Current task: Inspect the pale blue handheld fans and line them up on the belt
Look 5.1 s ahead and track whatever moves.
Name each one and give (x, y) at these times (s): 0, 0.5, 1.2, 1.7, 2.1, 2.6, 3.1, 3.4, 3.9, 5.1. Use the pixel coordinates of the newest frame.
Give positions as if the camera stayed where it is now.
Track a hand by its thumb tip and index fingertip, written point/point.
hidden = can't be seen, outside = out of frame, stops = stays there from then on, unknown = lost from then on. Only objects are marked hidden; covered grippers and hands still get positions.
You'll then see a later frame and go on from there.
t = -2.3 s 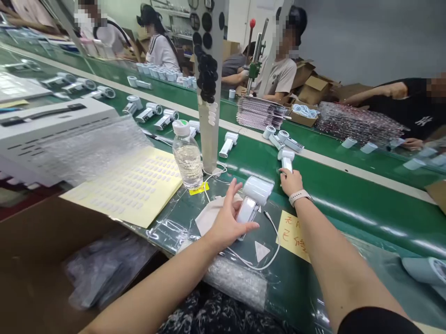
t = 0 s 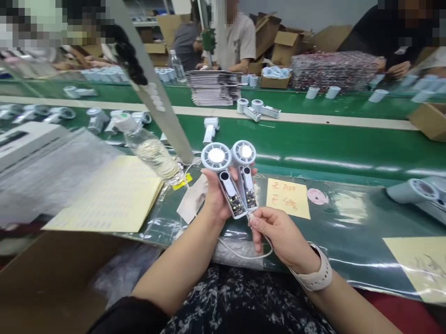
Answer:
pale blue handheld fan: (223, 176) (217, 178) (211, 180) (214, 182) (223, 196) (236, 215) (245, 218) (243, 218) (242, 214) (250, 229)
pale blue handheld fan: (246, 173) (180, 173) hidden hidden (263, 184) (298, 251) (293, 249) (290, 242) (290, 243) (298, 277)
white charging cable: (247, 257) (240, 266) (235, 268) (243, 267) (204, 225) stops
left hand: (208, 165)/(234, 182) (198, 170)/(230, 183) (188, 171)/(224, 184) (194, 176)/(233, 181) unknown
right hand: (248, 216)/(253, 227) (235, 222)/(244, 233) (243, 215)/(245, 228) (253, 211)/(252, 225) (266, 220)/(260, 195) (278, 233)/(270, 222) (275, 236)/(268, 225) (274, 236)/(269, 224) (279, 229)/(273, 228) (297, 231)/(275, 227)

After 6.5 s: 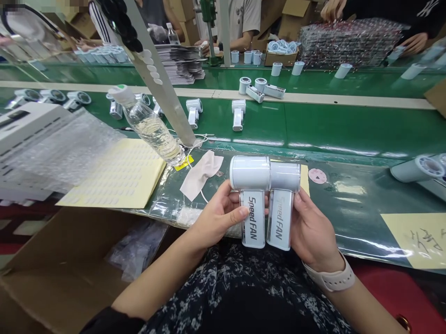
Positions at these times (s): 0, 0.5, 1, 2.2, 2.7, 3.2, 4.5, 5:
pale blue handheld fan: (252, 197) (252, 197) (253, 200) hidden (85, 170) (124, 193) hidden hidden
pale blue handheld fan: (282, 200) (282, 201) (286, 204) hidden hidden (411, 213) hidden (300, 193)
left hand: (251, 208)/(251, 185) (247, 208)/(241, 197) (249, 212)/(247, 191) (137, 236)/(154, 190) (131, 200)/(158, 169) (179, 199)/(162, 171) (168, 189)/(170, 180) (150, 168)/(156, 170)
right hand: (293, 188)/(284, 176) (283, 190)/(273, 183) (287, 193)/(276, 183) unknown

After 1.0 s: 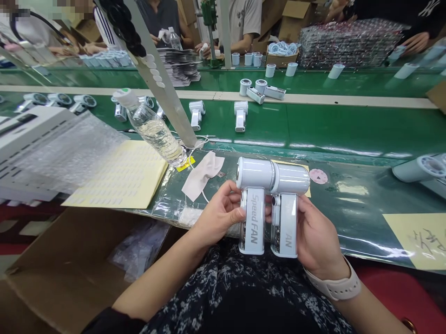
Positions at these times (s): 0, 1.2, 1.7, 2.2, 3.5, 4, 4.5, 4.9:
pale blue handheld fan: (254, 199) hidden (95, 169) (131, 191) hidden hidden hidden hidden
pale blue handheld fan: (287, 204) hidden hidden (408, 211) hidden (301, 192) (292, 204) (297, 204)
left hand: (250, 211)/(248, 191) (143, 231)/(158, 189) (137, 197)/(162, 169) (182, 197)/(165, 171) (171, 190)/(172, 181) (153, 169)/(159, 170) (249, 208)/(247, 207) (281, 227)/(269, 229)

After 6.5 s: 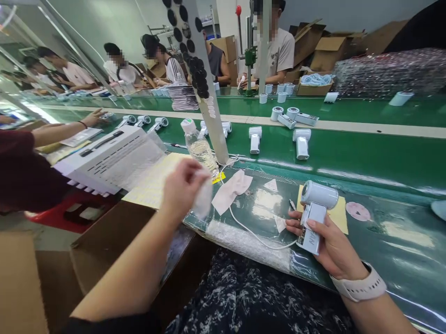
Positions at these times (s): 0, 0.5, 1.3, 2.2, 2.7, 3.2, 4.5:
pale blue handheld fan: (315, 213) (320, 216) (236, 195) hidden hidden hidden hidden
pale blue handheld fan: (302, 143) (302, 143) (302, 143) (302, 143) (293, 142) (287, 142) (239, 192)
pale blue handheld fan: (255, 138) (255, 138) (255, 138) (255, 138) (255, 138) (259, 143) (213, 205)
white charging cable: (265, 244) (265, 244) (265, 244) (265, 244) (265, 244) (265, 244) (252, 279)
clear bubble wrap bag: (201, 193) (241, 213) (225, 186) (185, 228) (164, 250) stops
left hand: (207, 176)/(201, 170) (264, 221)/(273, 210) (267, 232)/(287, 221) unknown
right hand: (305, 217)/(303, 207) (299, 226)/(308, 212) (262, 232)/(264, 232) (272, 208)/(261, 188) unknown

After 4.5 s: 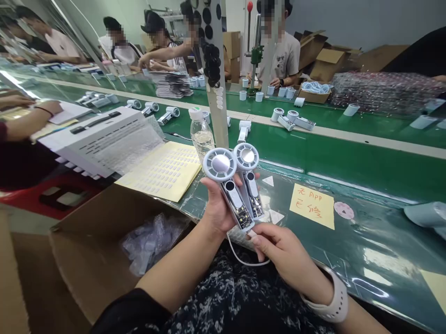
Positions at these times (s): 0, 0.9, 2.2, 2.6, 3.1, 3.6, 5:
pale blue handheld fan: (249, 176) (244, 180) (303, 203) (313, 212) (306, 213) (304, 216) (307, 211)
pale blue handheld fan: (228, 184) (224, 187) (248, 187) (269, 200) (271, 202) (263, 201) (272, 201)
white charging cable: (247, 263) (247, 269) (271, 238) stops
left hand: (204, 172)/(239, 187) (201, 175)/(236, 192) (246, 194)/(253, 182) (272, 229)/(271, 203) (274, 228)/(272, 208) (268, 215)/(267, 206) (276, 223)/(272, 206)
right hand: (250, 234)/(254, 253) (249, 237)/(249, 254) (279, 224)/(278, 203) (303, 233)/(292, 220) (294, 228)/(286, 218) (296, 224)/(287, 220) (298, 218)/(290, 218)

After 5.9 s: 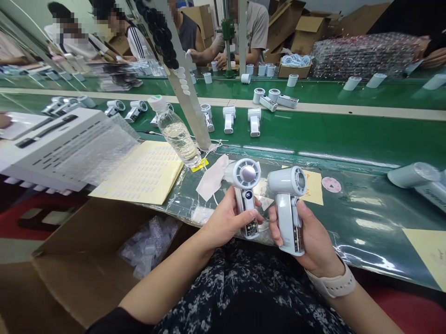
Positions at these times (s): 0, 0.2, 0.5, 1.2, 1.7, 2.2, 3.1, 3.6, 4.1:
pale blue handheld fan: (288, 204) (284, 206) (287, 206) (287, 207) (306, 202) (293, 202) (292, 206) (306, 211) (306, 207)
pale blue handheld fan: (246, 193) (250, 202) (253, 202) (244, 204) (206, 192) (229, 193) (246, 205) (253, 198) (267, 201)
left hand: (260, 212)/(251, 196) (252, 199)/(248, 197) (245, 200)/(248, 193) (241, 194)/(268, 206) (245, 213)/(234, 196) (248, 205)/(240, 195) (238, 200)/(268, 206) (251, 205)/(261, 192) (268, 213)/(268, 188)
right hand: (296, 196)/(275, 213) (295, 196)/(273, 199) (295, 198)/(277, 198) (292, 211)/(276, 201) (307, 207)/(298, 197) (296, 205)/(289, 197) (296, 209)/(288, 200) (314, 200)/(298, 201) (321, 200)/(309, 185)

